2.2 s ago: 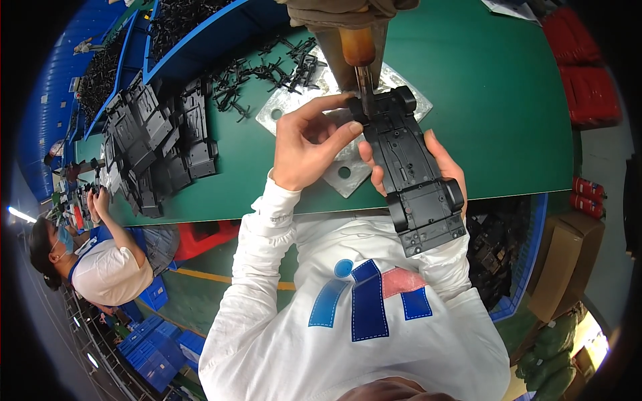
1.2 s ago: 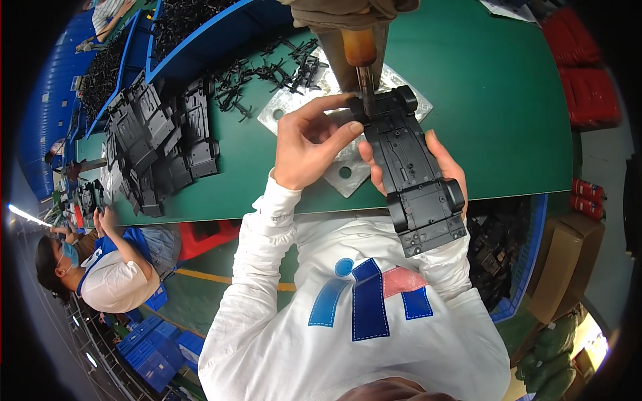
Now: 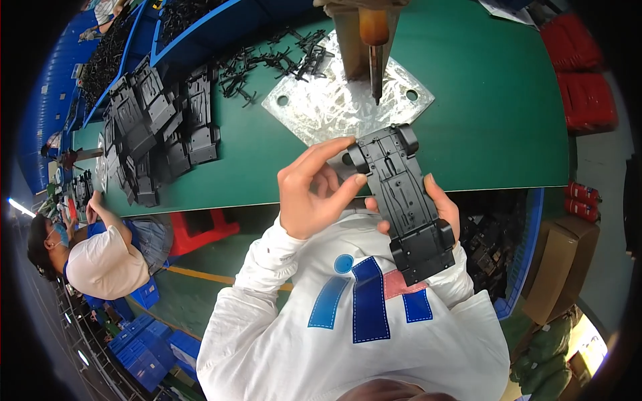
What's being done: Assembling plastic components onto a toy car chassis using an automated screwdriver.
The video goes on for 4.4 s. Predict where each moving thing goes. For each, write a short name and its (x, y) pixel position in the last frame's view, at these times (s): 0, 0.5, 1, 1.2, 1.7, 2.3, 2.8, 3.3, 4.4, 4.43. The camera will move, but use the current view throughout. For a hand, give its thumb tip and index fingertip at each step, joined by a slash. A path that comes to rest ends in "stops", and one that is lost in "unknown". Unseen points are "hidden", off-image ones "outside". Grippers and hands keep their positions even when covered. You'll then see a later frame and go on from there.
black plastic toy car chassis: (401, 198) (390, 214) (384, 210) (384, 208) (385, 204) (385, 203) (385, 200) (368, 199) (371, 206) (371, 207)
left hand: (357, 178)/(348, 140) (342, 208)/(328, 172) (335, 206)/(320, 169) (336, 204)/(321, 165) (335, 200)/(320, 158) (336, 195)/(323, 154) (335, 192)/(320, 151) (336, 184)/(323, 151) (338, 184)/(326, 155) (338, 184)/(327, 156)
right hand: (430, 169)/(381, 171) (430, 200)/(373, 181) (426, 191)/(370, 171) (427, 185)/(364, 184) (427, 177)/(367, 176) (423, 180)/(369, 173) (423, 178)/(367, 171) (385, 230)/(391, 158) unknown

